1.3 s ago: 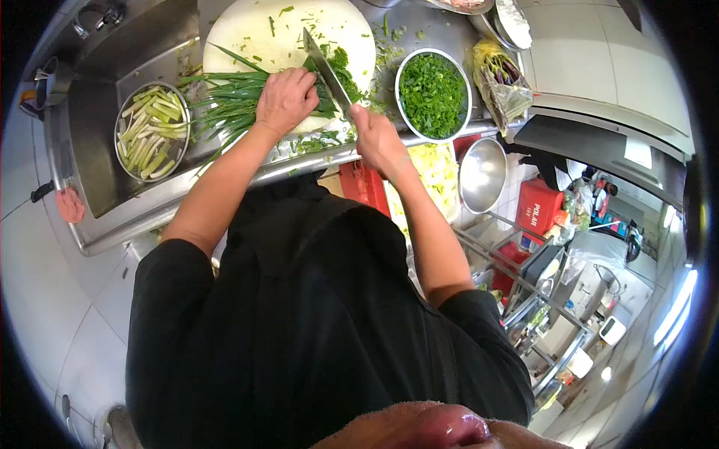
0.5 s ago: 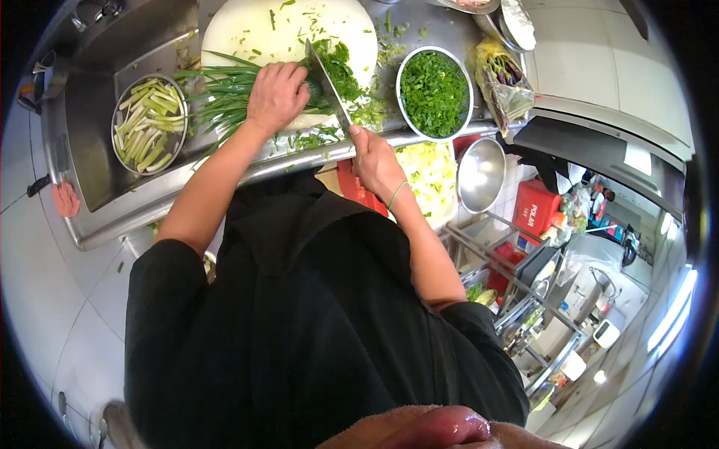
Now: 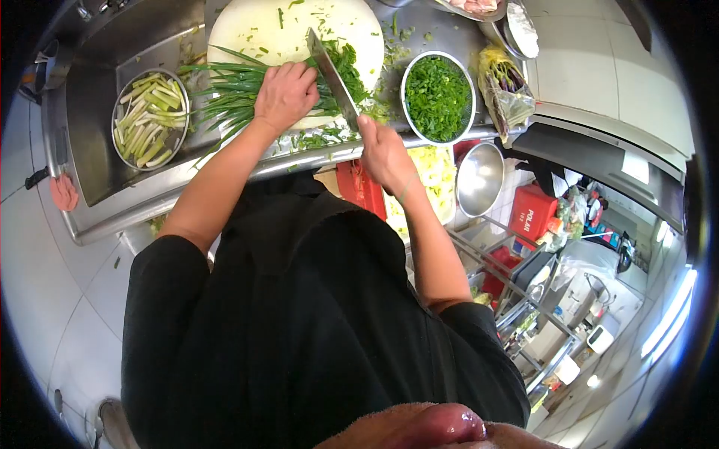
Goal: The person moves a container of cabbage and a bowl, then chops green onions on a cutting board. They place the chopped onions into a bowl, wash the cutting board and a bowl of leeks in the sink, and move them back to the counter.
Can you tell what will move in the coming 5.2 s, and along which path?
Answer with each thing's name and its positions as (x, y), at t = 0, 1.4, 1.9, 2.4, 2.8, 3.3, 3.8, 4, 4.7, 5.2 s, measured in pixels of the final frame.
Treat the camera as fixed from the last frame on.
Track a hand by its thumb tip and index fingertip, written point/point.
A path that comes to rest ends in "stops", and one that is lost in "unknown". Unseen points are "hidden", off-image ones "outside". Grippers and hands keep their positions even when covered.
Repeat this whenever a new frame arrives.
cleaver with wooden handle: (335, 81) (316, 69) (319, 68) (325, 93) (320, 84) (319, 95) (339, 66) (331, 76) (301, 71) (301, 74)
pile of chopped green onions: (346, 68) (346, 68) (346, 68) (346, 68) (346, 68) (346, 68) (358, 57) (340, 66) stops
left hand: (310, 84)/(312, 75) (303, 84)/(304, 78) (303, 84)/(304, 75) (298, 86)/(298, 79) (297, 86)/(298, 79) (295, 88)/(295, 81) (297, 81)/(296, 75) (289, 75)/(287, 68) (289, 86)/(289, 81) (288, 84)/(287, 79)
right hand: (362, 115)/(358, 133) (334, 101)/(335, 117) (344, 93)/(342, 115) (346, 128)/(342, 143) (347, 119)/(345, 140) (341, 129)/(344, 143) (366, 83)/(362, 119) (360, 108)/(352, 144) (324, 100)/(327, 117) (326, 100)/(328, 121)

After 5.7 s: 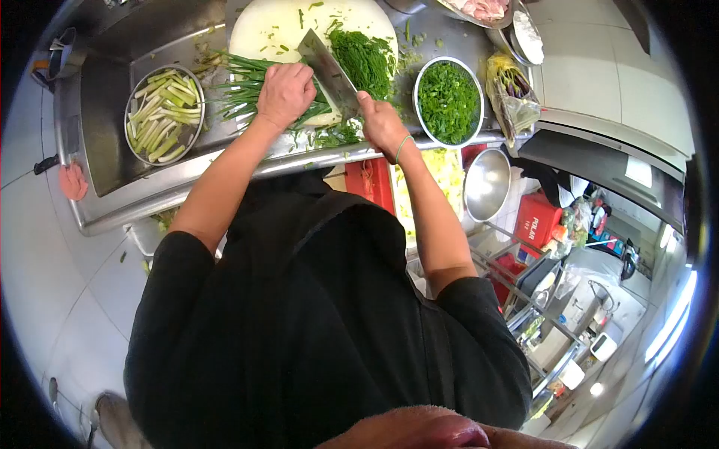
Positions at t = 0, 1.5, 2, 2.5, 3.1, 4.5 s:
cleaver with wooden handle: (331, 76) (330, 39) (330, 39) (340, 40) (334, 86) (316, 78)
left hand: (308, 81)/(308, 78) (293, 105)/(291, 72) (307, 98)/(305, 87) stops
right hand: (362, 91)/(362, 119) (300, 104)/(297, 73) (311, 105)/(306, 68) (370, 86)/(376, 69) (341, 135)/(344, 134) (339, 114)/(336, 122)

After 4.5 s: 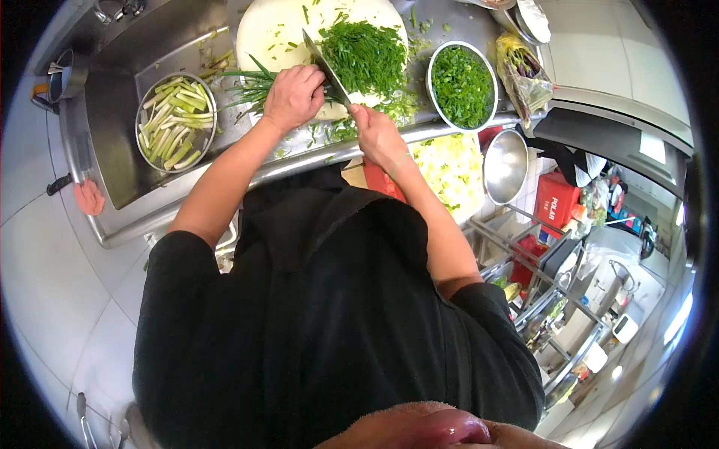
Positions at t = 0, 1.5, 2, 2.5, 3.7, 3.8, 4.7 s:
cleaver with wooden handle: (329, 72) (332, 86) (327, 90) (318, 86) (311, 95) (313, 88) (336, 37)
bunch of green onions: (276, 90) (272, 88) (266, 88) (265, 87) (259, 87) (261, 85) (281, 83)
left hand: (319, 89)/(320, 80) (310, 89)/(311, 80) (303, 88)/(303, 80) (302, 91)/(303, 83) (294, 89)/(295, 82) (295, 89)/(296, 82) (295, 84)/(288, 57)
right hand: (356, 106)/(353, 115) (361, 123)/(358, 134) (353, 129)/(350, 138) (340, 121)/(342, 131) (333, 128)/(333, 138) (338, 121)/(338, 135) (305, 102)/(298, 65)

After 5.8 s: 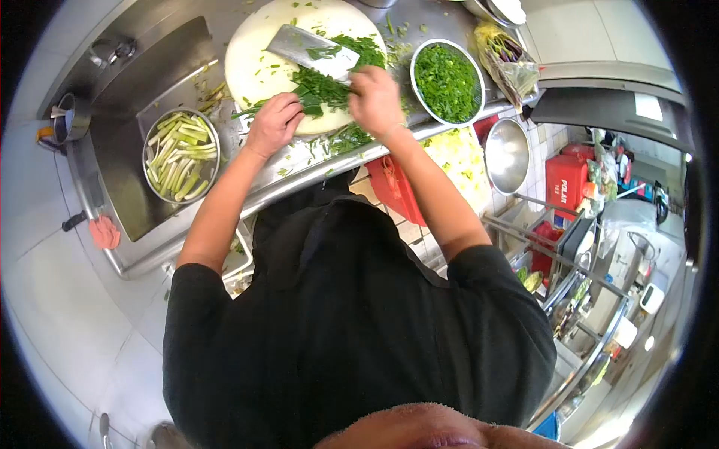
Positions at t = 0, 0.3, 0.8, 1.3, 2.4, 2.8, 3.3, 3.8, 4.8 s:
cleaver with wooden handle: (318, 55) (317, 57) (326, 105) (313, 102) (309, 102) (301, 98) (307, 114) (301, 109) (322, 113)
bunch of green onions: (281, 108) (272, 111) (271, 113) (272, 112) (268, 114) (265, 116) (265, 117) (267, 117) (283, 109)
right hand: (356, 94)/(350, 78) (359, 94)/(363, 80) (345, 155)/(342, 138) (339, 131)/(340, 137) (338, 126)/(343, 139) (331, 130)/(333, 138) (339, 141)/(342, 153) (333, 136)/(337, 147) (353, 137)/(354, 151)

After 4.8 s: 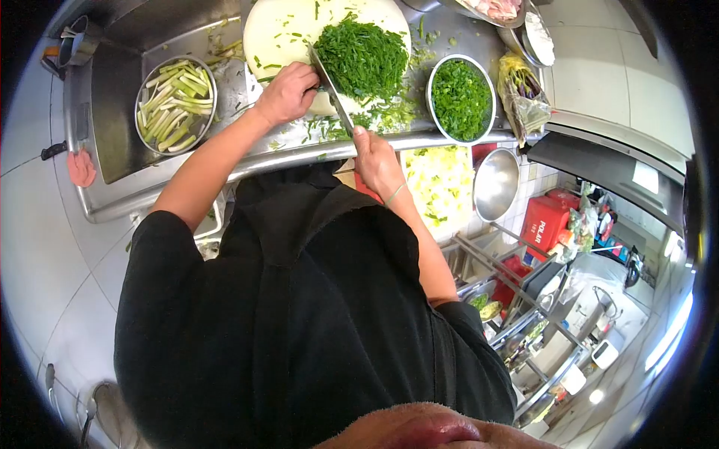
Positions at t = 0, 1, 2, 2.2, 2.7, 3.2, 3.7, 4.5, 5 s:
cleaver with wooden handle: (335, 94) (321, 86) (320, 99) (316, 88) (307, 90) (305, 89) (303, 97) (321, 75) (415, 76)
left hand: (310, 90)/(314, 84) (306, 93)/(306, 85) (296, 95)/(296, 89) (295, 94)/(297, 88) (295, 94)/(297, 88) (288, 94)/(288, 88) (287, 96)/(286, 90) (180, 194)/(179, 192) (323, 111)/(302, 56)
right hand: (360, 127)/(355, 141) (343, 123)/(343, 129) (342, 133)/(341, 145) (342, 122)/(342, 138) (331, 124)/(334, 136) (332, 122)/(333, 137) (325, 131)/(329, 141) (349, 117)/(344, 132) (410, 114)/(419, 104)

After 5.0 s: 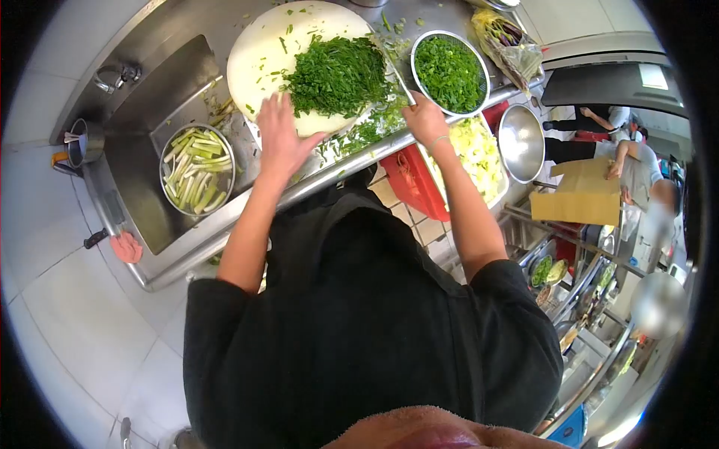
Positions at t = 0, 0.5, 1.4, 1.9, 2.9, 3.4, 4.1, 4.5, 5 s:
cleaver with wooden handle: (394, 70) (395, 81) (418, 109) (495, 108) (375, 71) (355, 97) (496, 85) (338, 34) (257, 49)
pile of chopped green onions: (337, 76) (331, 70) (385, 48) (449, 72) (320, 86) (321, 69) (449, 72) stops
left hand: (323, 133)/(284, 93) (350, 106)/(305, 57) (414, 63)/(405, 36) (474, 89)/(463, 57) (339, 112)/(289, 69) (346, 72)/(331, 59) (451, 85)/(433, 44) (357, 119)/(342, 83) (315, 116)/(304, 82)
right hand: (404, 106)/(409, 93) (401, 120)/(399, 122) (415, 140)/(413, 136) (482, 146)/(482, 142) (398, 119)/(396, 117) (362, 143)/(362, 138) (480, 129)/(480, 124) (379, 66)/(371, 49) (302, 53)/(293, 49)

